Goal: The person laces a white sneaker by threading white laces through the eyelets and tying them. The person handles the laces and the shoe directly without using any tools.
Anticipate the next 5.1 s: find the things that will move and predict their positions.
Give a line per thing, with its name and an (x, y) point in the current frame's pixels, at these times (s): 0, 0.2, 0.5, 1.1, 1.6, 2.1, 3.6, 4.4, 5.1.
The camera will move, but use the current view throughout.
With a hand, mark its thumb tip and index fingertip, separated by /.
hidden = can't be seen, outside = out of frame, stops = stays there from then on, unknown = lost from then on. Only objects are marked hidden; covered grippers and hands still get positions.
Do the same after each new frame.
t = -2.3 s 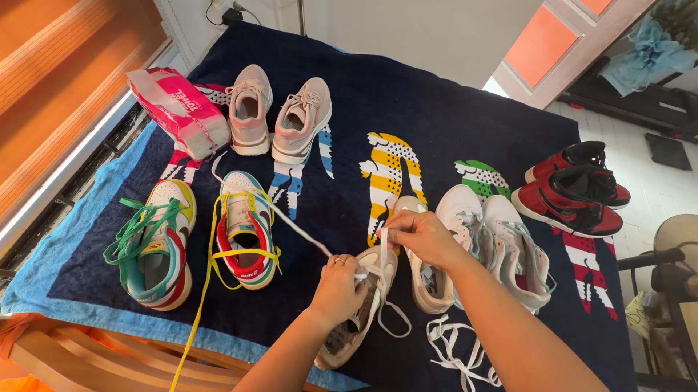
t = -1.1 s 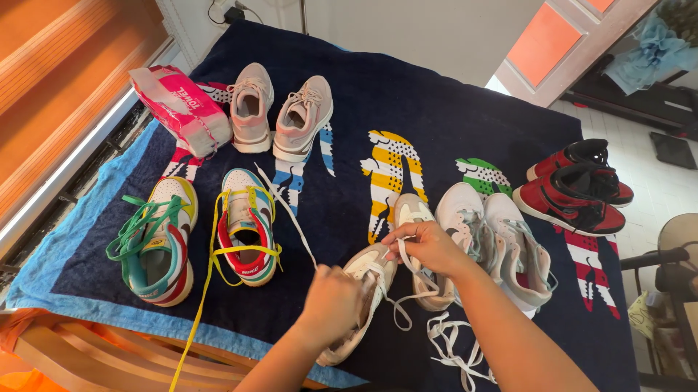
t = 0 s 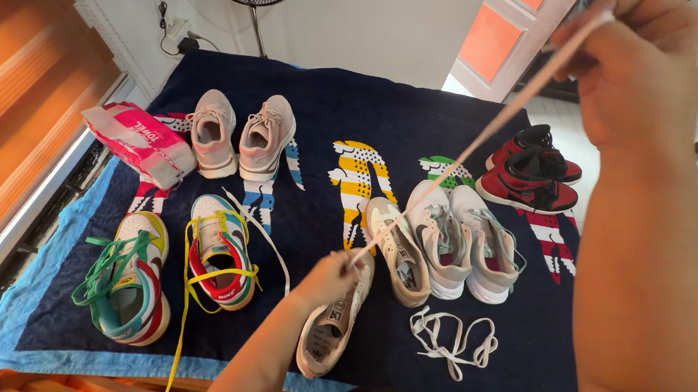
white and beige sneaker: (337, 314) (340, 300) (340, 300) (340, 294) (341, 303) (339, 304) stops
white shoelace: (458, 163) (453, 160) (471, 241) (362, 280) (356, 282) (353, 281) (348, 278) (343, 285) (350, 290)
left hand: (358, 274)/(362, 266) (349, 245)/(350, 243) (373, 312)/(395, 293) (349, 312)/(350, 306) (341, 293)/(334, 288) (336, 287)/(332, 293) (341, 285)/(344, 264) (337, 282)/(341, 275) (337, 280)/(338, 274)
right hand: (581, 34)/(577, 34) (555, 84)/(549, 76) (530, 85)/(534, 78) (355, 255)/(356, 253) (339, 267)/(339, 265) (334, 267)/(331, 264) (353, 291)/(356, 290) (345, 290)/(349, 280) (366, 308)/(374, 308)

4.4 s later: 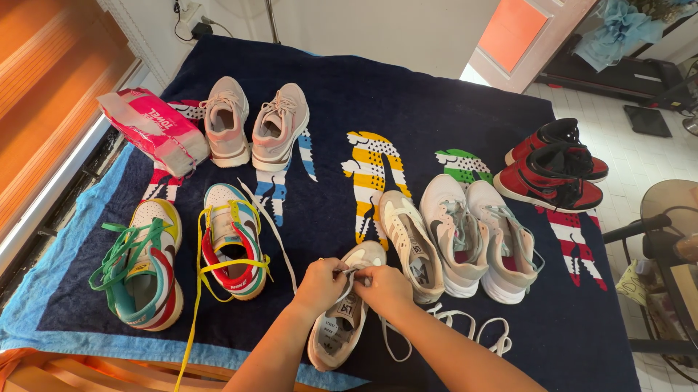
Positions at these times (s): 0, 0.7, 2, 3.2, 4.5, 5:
white and beige sneaker: (347, 307) (347, 307) (352, 282) (352, 279) stops
white shoelace: (349, 279) (357, 285) (352, 256) (348, 257) (351, 274) (352, 271)
left hand: (343, 276)/(348, 269) (344, 274)/(345, 268) (339, 260)/(337, 247) (343, 259)/(337, 246) (347, 246)/(345, 246) (349, 246)/(347, 243)
right hand: (352, 284)/(356, 275) (373, 304)/(381, 305) (364, 262)/(370, 271) (361, 266)/(371, 258) (371, 282)/(380, 293) (374, 287)/(379, 295)

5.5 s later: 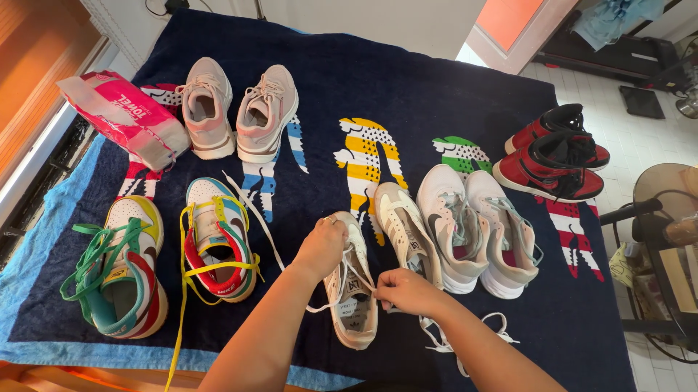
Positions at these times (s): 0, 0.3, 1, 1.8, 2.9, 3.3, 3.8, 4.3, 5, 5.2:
white and beige sneaker: (350, 281) (350, 281) (351, 283) (347, 284) (358, 308) stops
white shoelace: (351, 271) (347, 272) (349, 277) (338, 265) (343, 285) (346, 288) stops
left hand: (340, 238)/(344, 235) (339, 256)/(338, 251) (349, 250)/(347, 249) (332, 253)/(335, 247) (339, 295)/(337, 266) (340, 285)/(343, 276) (343, 274)/(337, 275) (340, 274)/(339, 277) (343, 273)/(339, 278) (346, 276)/(339, 282)
right hand: (375, 293)/(380, 301) (371, 292)/(378, 301) (362, 269)/(377, 265) (349, 281)/(356, 273) (369, 280)/(375, 282) (356, 300)/(361, 284) (359, 283)/(364, 286) (352, 288)/(354, 281) (353, 276)/(353, 279) (350, 278)/(359, 276)

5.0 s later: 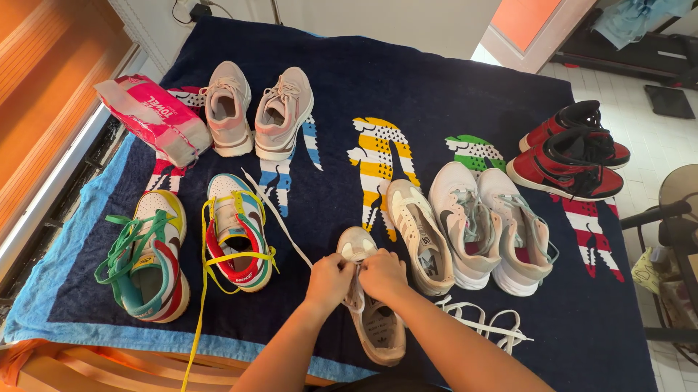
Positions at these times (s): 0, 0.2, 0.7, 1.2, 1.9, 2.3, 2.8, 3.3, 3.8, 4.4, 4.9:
white shoelace: (356, 278) (357, 277) (359, 275) (360, 274) (359, 275) (368, 275) (377, 276) (388, 272) (400, 275) (414, 275) (427, 275)
left hand: (352, 264)/(348, 269) (354, 266)/(347, 272) (352, 267)/(349, 265) (356, 268)/(350, 262) (366, 308)/(348, 270) (368, 294)/(347, 270) (363, 288)/(352, 271) (360, 274)/(355, 264) (355, 258)/(356, 269) (445, 255)/(447, 263) (361, 255)/(358, 257)
right hand: (362, 268)/(362, 270) (358, 269)/(367, 267) (369, 287)/(369, 275) (371, 286)/(373, 279) (373, 293)/(377, 284) (379, 277)/(385, 289) (392, 277)/(396, 289) (418, 269)/(427, 287) (454, 281)/(464, 294) (405, 264)/(400, 247) (482, 275)/(472, 276)

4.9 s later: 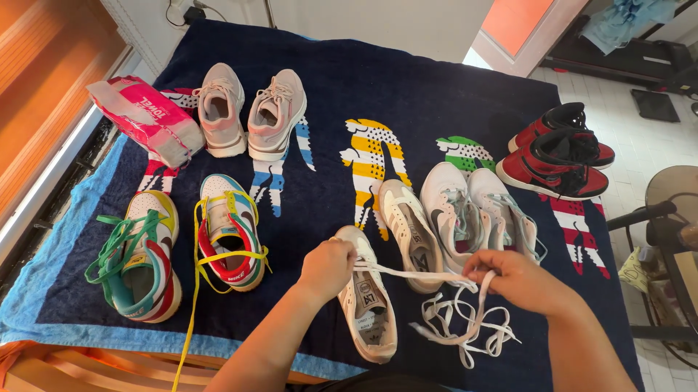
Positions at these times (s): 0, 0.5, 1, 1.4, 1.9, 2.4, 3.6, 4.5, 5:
white shoelace: (420, 275) (388, 282) (422, 279) (422, 279) (423, 278) (425, 277) (425, 276) (372, 267) (374, 271)
right hand: (474, 275)/(464, 276) (382, 273)/(384, 266) (358, 264)/(362, 263) (358, 264)/(361, 258) (360, 269)/(364, 267) (361, 266)/(364, 257) (363, 268)/(365, 260) (368, 276)/(372, 264) (368, 277)/(371, 266)

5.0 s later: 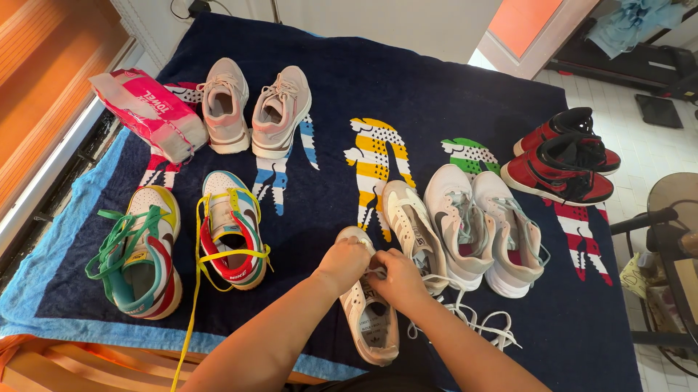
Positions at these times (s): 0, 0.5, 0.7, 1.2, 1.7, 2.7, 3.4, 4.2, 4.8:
white shoelace: (375, 271) (370, 269) (368, 268) (370, 269) (367, 269) (359, 276) (339, 270) (422, 244) (427, 250)
left hand: (357, 266)/(358, 263) (352, 263)/(349, 257) (350, 260)/(346, 254) (353, 265)/(352, 254) (354, 249)/(354, 250) (352, 234)/(349, 246) (322, 158)/(326, 151) (362, 250)/(367, 245) (336, 277)/(338, 269)
right hand: (369, 277)/(372, 267) (373, 280)/(373, 265) (371, 281)/(373, 265) (371, 282)/(377, 266) (371, 284)/(378, 266) (370, 295)/(387, 294) (418, 293)/(422, 276) (523, 232)/(513, 234) (560, 218)/(553, 223)

